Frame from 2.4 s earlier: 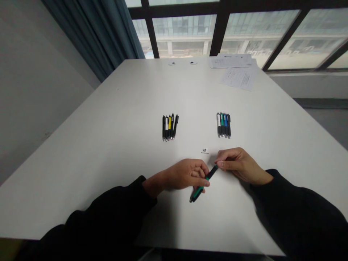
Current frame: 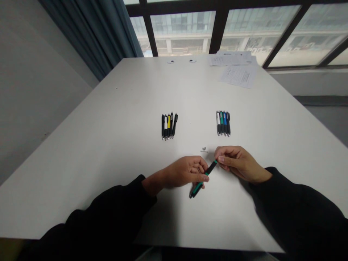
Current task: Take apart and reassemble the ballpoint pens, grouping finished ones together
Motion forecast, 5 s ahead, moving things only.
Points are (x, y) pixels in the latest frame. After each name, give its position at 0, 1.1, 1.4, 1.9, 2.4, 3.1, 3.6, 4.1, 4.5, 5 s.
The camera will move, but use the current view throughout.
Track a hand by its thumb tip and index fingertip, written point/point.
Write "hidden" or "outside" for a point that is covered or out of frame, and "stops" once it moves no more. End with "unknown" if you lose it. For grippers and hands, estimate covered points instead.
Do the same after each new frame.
silver pen tip cone: (204, 149) (204, 149) (204, 149) (204, 149) (204, 149) (217, 151) (216, 156) (216, 158) (217, 161) (218, 166)
small pen spring: (204, 152) (216, 156) (220, 156) hidden hidden hidden hidden hidden hidden hidden
right hand: (218, 160)/(217, 161) (216, 152)/(219, 156) (225, 153)/(225, 152) (221, 157)/(220, 156) (218, 149)/(212, 145) (221, 152)/(219, 146) (218, 158)/(216, 154) (217, 158)/(214, 158) (214, 161)/(218, 164) (214, 161)/(224, 172)

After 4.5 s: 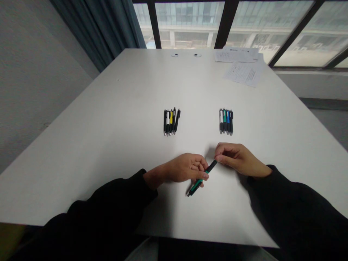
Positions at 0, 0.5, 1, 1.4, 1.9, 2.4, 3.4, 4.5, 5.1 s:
green and black ballpoint pen: (203, 177) (203, 179) (203, 177) (203, 177) (203, 180) (203, 162) (215, 162) (201, 144) (213, 123)
silver pen tip cone: (219, 159) (220, 164) (219, 160) (214, 154) (209, 147) (204, 139) hidden hidden hidden
left hand: (212, 180)/(207, 171) (213, 183)/(208, 174) (211, 179)/(207, 172) (212, 181)/(207, 173) (211, 185)/(207, 173) (208, 163)/(204, 156) (216, 176)/(213, 169) (210, 156)/(202, 152) (204, 145)/(199, 149)
right hand: (216, 159)/(219, 161) (216, 159)/(225, 170) (217, 158)/(218, 163) (216, 159)/(221, 165) (213, 163)/(230, 167) (214, 171)/(213, 160) (216, 133)/(214, 154) (203, 154)/(213, 159) (213, 136)/(216, 141)

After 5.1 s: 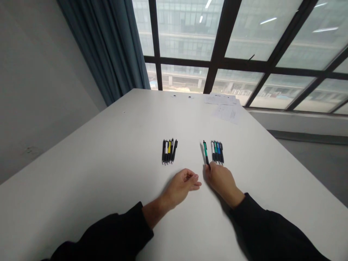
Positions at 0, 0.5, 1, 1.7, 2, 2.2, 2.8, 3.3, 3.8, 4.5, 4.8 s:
black ballpoint pen: (172, 151) (172, 151) (172, 151) (187, 163) (192, 167) (191, 170) (196, 166) (196, 162) (195, 162) (195, 165) (195, 165)
left hand: (200, 174)/(196, 179) (202, 179)/(196, 185) (178, 163)/(177, 157) (180, 165)/(179, 165) (182, 166)/(182, 167) (184, 166)/(184, 167) (186, 165)/(186, 162) (182, 161)/(182, 159) (179, 159)/(179, 162) (180, 158)/(179, 167) (180, 158)/(177, 169)
right hand: (207, 166)/(211, 171) (210, 160)/(213, 166) (204, 165)/(210, 173) (201, 170)/(203, 163) (203, 172)/(201, 167) (203, 171)/(201, 169) (210, 168)/(210, 166) (211, 165)/(212, 162) (210, 164)/(211, 167) (210, 164)/(213, 174) (211, 164)/(213, 175)

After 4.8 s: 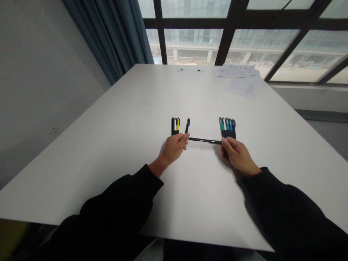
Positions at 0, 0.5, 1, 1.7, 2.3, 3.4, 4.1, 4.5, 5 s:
black ballpoint pen: (204, 140) (204, 141) (205, 143) (212, 155) (189, 157) (191, 155) (189, 149) (187, 147) (184, 145)
left hand: (189, 133)/(186, 144) (189, 133)/(185, 148) (189, 133)/(184, 151) (206, 166)/(211, 160) (208, 158)/(198, 163) (207, 157)/(202, 163) (208, 155)/(206, 152) (207, 153)/(205, 151) (206, 152)/(200, 153)
right hand: (221, 139)/(223, 150) (222, 139)/(223, 152) (223, 138)/(224, 154) (226, 137)/(226, 150) (209, 153)/(215, 167) (211, 150)/(212, 161) (208, 156)/(210, 154) (208, 154)/(210, 155) (207, 158)/(213, 158)

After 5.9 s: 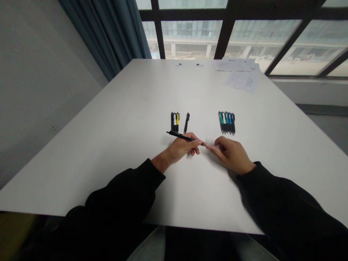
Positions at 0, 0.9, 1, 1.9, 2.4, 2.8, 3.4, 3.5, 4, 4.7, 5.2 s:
black ballpoint pen: (183, 136) (180, 134) (180, 134) (181, 134) (183, 136) (175, 131) (175, 132) (175, 132) (190, 142) (207, 151) (208, 149)
small pen spring: (206, 145) (210, 151) (211, 150) stops
thin ink refill: (201, 144) (202, 143) (203, 143) (204, 144) (207, 145) (210, 145) (210, 150) stops
left hand: (203, 141)/(199, 144) (200, 139)/(197, 141) (200, 139)/(198, 141) (201, 139)/(198, 142) (202, 142)/(199, 144) (194, 131)/(187, 134) (193, 131)/(188, 135) (194, 131)/(188, 135) (209, 148)/(205, 149) (203, 154)/(204, 149) (200, 148)/(201, 145)
right hand: (208, 148)/(214, 148) (213, 153)/(215, 154) (213, 152)/(215, 152) (214, 149)/(215, 150) (212, 151)/(210, 150) (221, 149)/(223, 151) (222, 153)/(222, 154) (223, 153)/(223, 153) (210, 157)/(211, 151) (221, 156)/(222, 155) (223, 155)/(224, 155)

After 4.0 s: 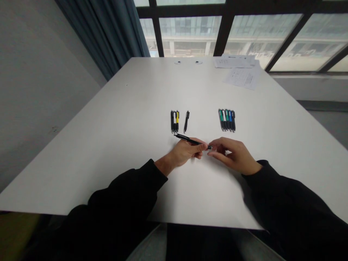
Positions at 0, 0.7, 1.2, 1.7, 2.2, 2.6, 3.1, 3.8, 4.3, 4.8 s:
black ballpoint pen: (190, 140) (207, 148) (208, 146) (209, 146) (210, 145) (212, 146) (212, 147) (211, 167) (213, 169) (213, 171)
thin ink refill: (211, 146) (211, 146) (211, 146) (211, 146) (211, 146) (211, 146) (211, 146) (210, 145) (220, 144) (231, 143)
left hand: (209, 146)/(205, 147) (204, 152)/(205, 147) (200, 146)/(201, 142) (198, 145)/(200, 140) (198, 140)/(198, 137) (198, 141)/(199, 139) (187, 126)/(189, 129) (217, 160)/(217, 159) (219, 167)/(216, 165) (220, 170)/(220, 168)
right hand: (210, 154)/(211, 149) (222, 153)/(222, 153) (224, 152)/(225, 152) (225, 151)/(226, 150) (223, 151)/(225, 147) (225, 153)/(226, 148) (228, 147)/(230, 146) (219, 148)/(217, 148) (229, 146)/(230, 147) (241, 133)/(242, 139)

